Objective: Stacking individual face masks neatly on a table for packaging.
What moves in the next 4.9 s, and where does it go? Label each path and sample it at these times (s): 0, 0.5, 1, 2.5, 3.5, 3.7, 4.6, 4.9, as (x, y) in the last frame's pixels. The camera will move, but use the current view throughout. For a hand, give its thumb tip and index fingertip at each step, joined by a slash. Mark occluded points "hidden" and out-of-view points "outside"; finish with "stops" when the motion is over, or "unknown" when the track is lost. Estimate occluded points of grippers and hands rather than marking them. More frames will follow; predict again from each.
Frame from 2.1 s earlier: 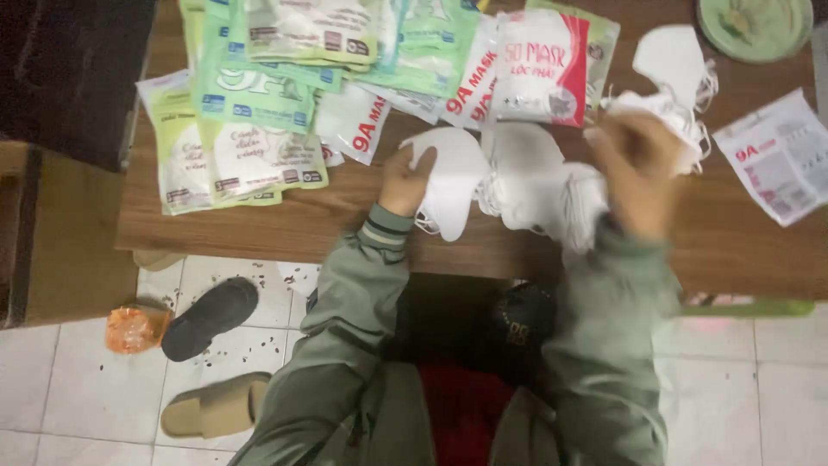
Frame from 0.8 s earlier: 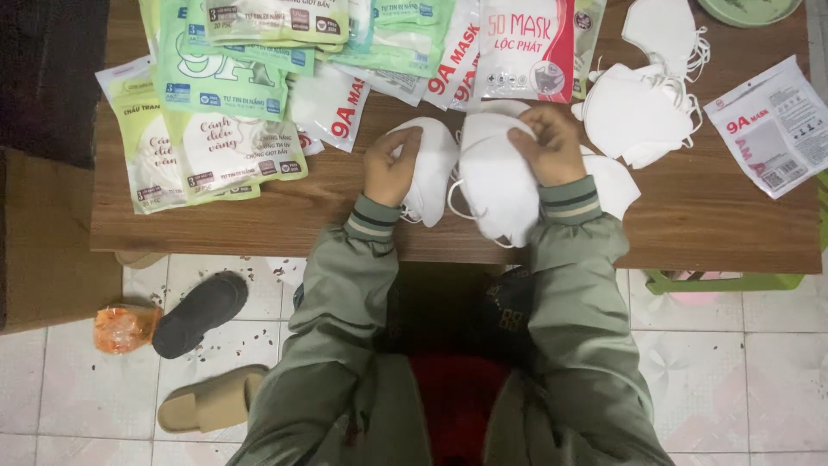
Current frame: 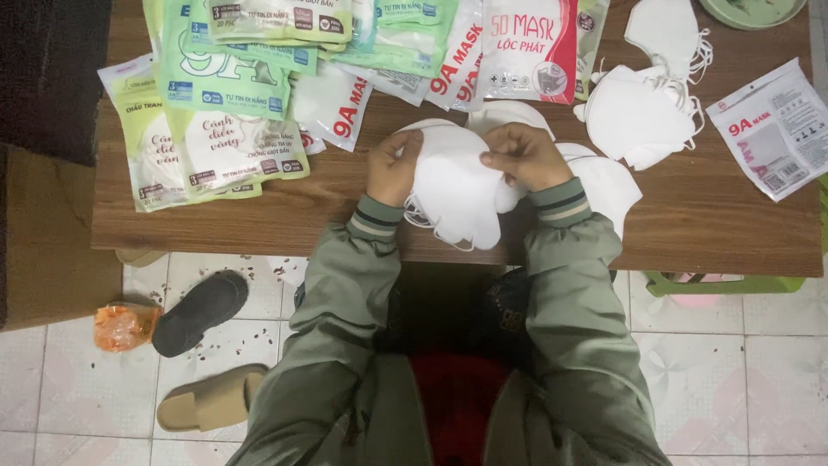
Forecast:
white folded face mask: (458, 181) (428, 162) hidden hidden hidden hidden hidden hidden
white folded face mask: (507, 119) (502, 149) (450, 166) (437, 176) hidden hidden hidden hidden
white folded face mask: hidden hidden (515, 119) (502, 149) (451, 181) (451, 177) (448, 171) (445, 172)
white folded face mask: hidden hidden hidden hidden (509, 132) (509, 132) (509, 132) (498, 149)
left hand: (417, 131)/(422, 133) (401, 126)/(407, 127) (407, 123)/(420, 130) (413, 136)/(412, 134) (431, 140)/(440, 139) (424, 136)/(432, 129) (427, 146)/(439, 136) (424, 145)/(436, 134)
right hand: (481, 160)/(485, 142) (545, 132)/(536, 123) (492, 136)/(483, 132) (508, 143)/(534, 120) (465, 144)/(469, 136) (455, 147)/(470, 119) (503, 150)/(533, 118) (508, 145)/(532, 116)

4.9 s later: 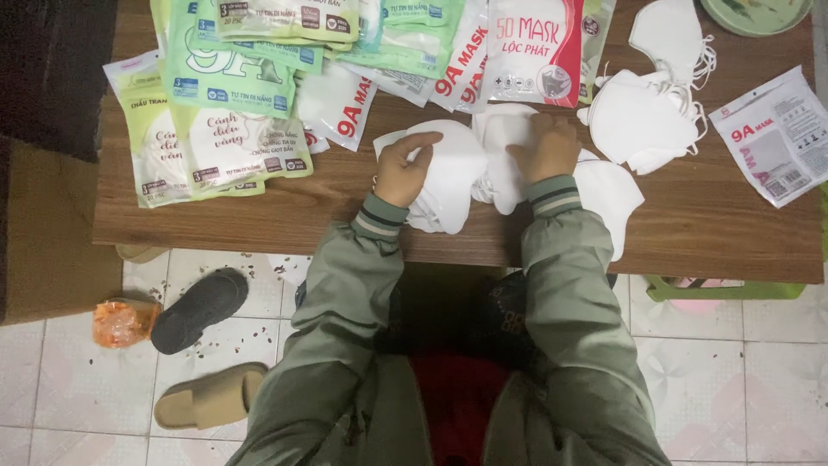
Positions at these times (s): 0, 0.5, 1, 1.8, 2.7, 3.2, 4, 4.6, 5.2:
white folded face mask: (503, 149) (495, 166) (454, 179) (449, 178) (435, 170) hidden hidden hidden hidden
white folded face mask: hidden hidden (513, 134) (513, 134) (495, 150) (451, 165) (449, 165) (445, 165) hidden
white folded face mask: hidden hidden hidden hidden hidden (507, 133) (507, 133) (521, 132) (461, 170)
left hand: (428, 145)/(439, 134) (432, 134)/(434, 130) (436, 141)/(433, 141) (428, 140)/(429, 140) (419, 134)/(422, 135) (426, 135)/(427, 135) (426, 133)/(428, 134) (427, 141)/(426, 127) (436, 132)/(433, 129)
right hand: (510, 147)/(535, 118) (512, 129)/(519, 120) (476, 141)/(477, 133) (504, 154)/(549, 105) (517, 120)/(522, 118) (481, 134)/(485, 131) (492, 151)/(530, 107) (550, 108)/(555, 100) (479, 134)/(479, 132)

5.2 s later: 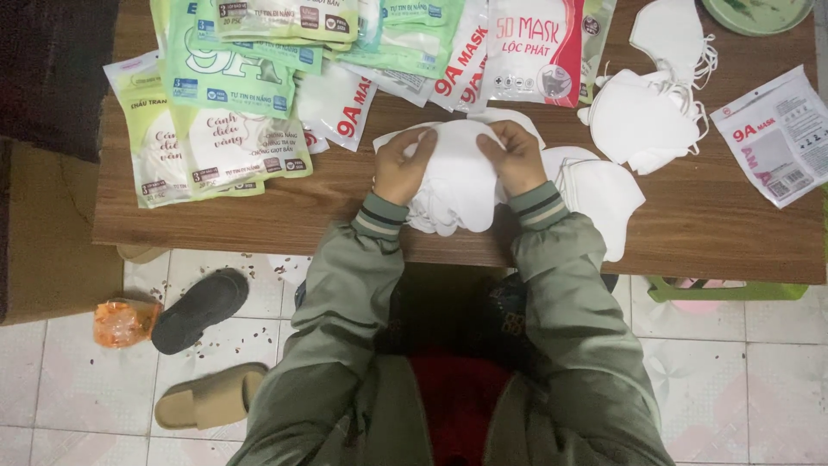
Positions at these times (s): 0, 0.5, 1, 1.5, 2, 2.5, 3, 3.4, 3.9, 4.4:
white folded face mask: (462, 171) (445, 170) (442, 170) (439, 160) hidden hidden hidden hidden hidden hidden
white folded face mask: (512, 120) (512, 120) (494, 146) (515, 131) (464, 153) (445, 159) (443, 160) (441, 161) (431, 158) hidden
white folded face mask: hidden hidden hidden hidden hidden hidden (501, 139) (497, 145) (529, 142) (475, 164)
left hand: (436, 133)/(434, 130) (420, 133)/(422, 128) (417, 132)/(418, 126) (415, 126)/(421, 117) (425, 127)/(432, 122) (421, 126)/(429, 121) (413, 123)/(421, 119) (410, 123)/(418, 119) (407, 121)/(416, 116) (425, 126)/(430, 124)
right hand: (480, 135)/(480, 133) (502, 130)/(524, 107) (499, 147)/(528, 104) (562, 104)/(563, 100) (508, 121)/(509, 115) (496, 123)/(496, 121) (505, 149)/(523, 110) (507, 131)/(518, 108) (562, 108)/(567, 100) (502, 122)/(506, 115)

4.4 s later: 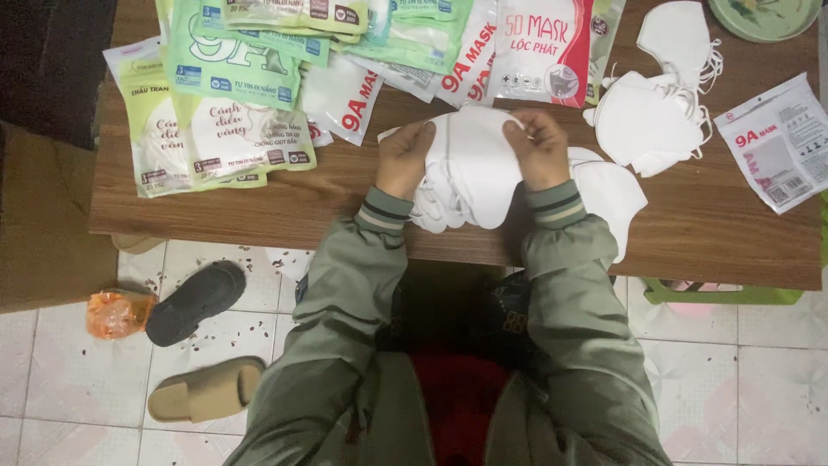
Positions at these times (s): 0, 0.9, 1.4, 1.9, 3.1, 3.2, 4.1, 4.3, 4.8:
stack of white face masks: (437, 192) (448, 183) (449, 183) (445, 182) (444, 187) (445, 186) (447, 174) (449, 174) (440, 178)
white folded face mask: (480, 163) (457, 164) (460, 164) (460, 157) (458, 166) (461, 163) (454, 160) (455, 160) (447, 162)
white folded face mask: hidden (515, 128) (515, 128) (515, 128) (515, 128) (515, 128) (515, 128) (534, 148) (560, 137)
left hand: (432, 123)/(436, 121) (421, 123)/(421, 114) (420, 123)/(424, 115) (412, 122)/(416, 116) (432, 130)/(421, 98) (436, 131)/(427, 98) (434, 140)/(442, 128) (436, 140)/(444, 129) (435, 132)/(439, 126)
right hand: (508, 121)/(513, 115) (473, 141)/(479, 126) (473, 139)/(482, 118) (478, 140)/(488, 124) (464, 148)/(474, 121) (472, 143)/(479, 124) (516, 139)/(533, 127) (541, 126)/(549, 114) (563, 114)/(578, 94)

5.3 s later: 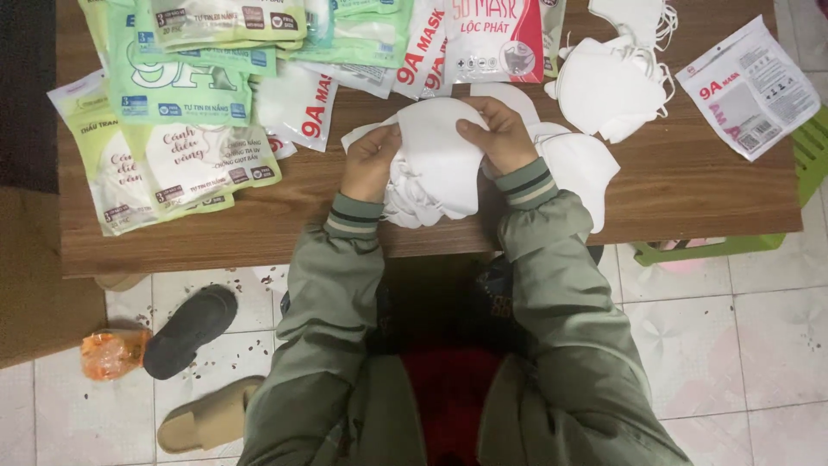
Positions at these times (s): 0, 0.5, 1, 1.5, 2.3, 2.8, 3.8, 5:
white folded face mask: (440, 153) (439, 154) (435, 156) (436, 160) (420, 158) (390, 146) hidden hidden
white folded face mask: (506, 102) (506, 102) (506, 102) (506, 102) (492, 130) (458, 133) (427, 169) (394, 134)
left hand: (396, 128)/(403, 126) (396, 125)/(405, 126) (394, 122)/(402, 121) (397, 122)/(405, 118) (365, 124)/(372, 136) (356, 123)/(364, 141) (402, 138)/(398, 137) (350, 120)/(353, 119)
right hand: (459, 121)/(460, 102) (455, 122)/(456, 103) (452, 123)/(451, 105) (453, 123)/(450, 106) (488, 113)/(488, 102) (481, 120)/(486, 110) (441, 148)/(452, 128) (517, 104)/(533, 83)

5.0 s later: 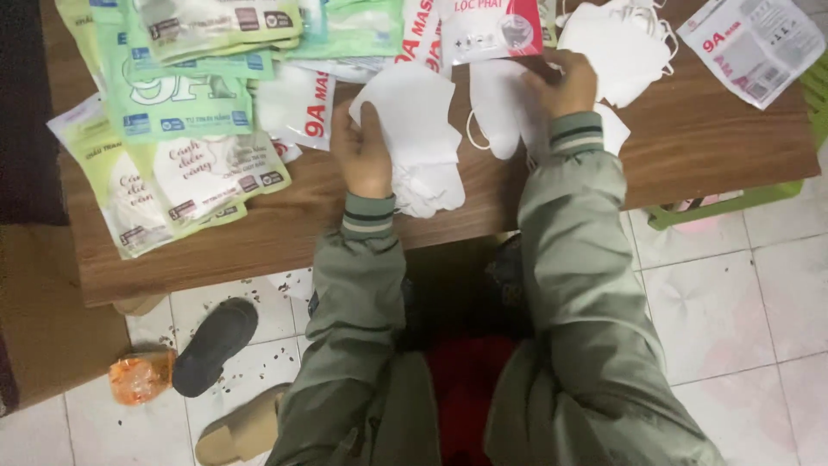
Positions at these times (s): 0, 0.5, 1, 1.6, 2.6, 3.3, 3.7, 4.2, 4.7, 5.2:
stack of white face masks: (427, 181) (427, 181) (427, 181) (427, 181) (414, 169) (468, 81) (499, 121) stops
white folded face mask: (409, 114) (441, 120) (422, 104) hidden hidden hidden hidden hidden hidden hidden
white folded face mask: (499, 104) (504, 109) (523, 60) (468, 135) (367, 107) (371, 115) (403, 128) (416, 138) (417, 140) (409, 139)
left hand: (363, 105)/(365, 104) (393, 109)/(398, 94) (397, 105)/(401, 83) (417, 108)/(432, 107) (299, 107)/(312, 98) (303, 106)/(317, 98) (345, 104)/(356, 97) (368, 111)/(376, 99) stops
right hand: (525, 73)/(540, 50) (499, 106)/(525, 68) (517, 66)/(526, 54) (456, 113)/(467, 113) (393, 157)/(394, 130) (489, 121)/(477, 58) (518, 75)/(520, 47) (500, 109)/(511, 72) (521, 98)/(519, 78) (523, 78)/(524, 70)

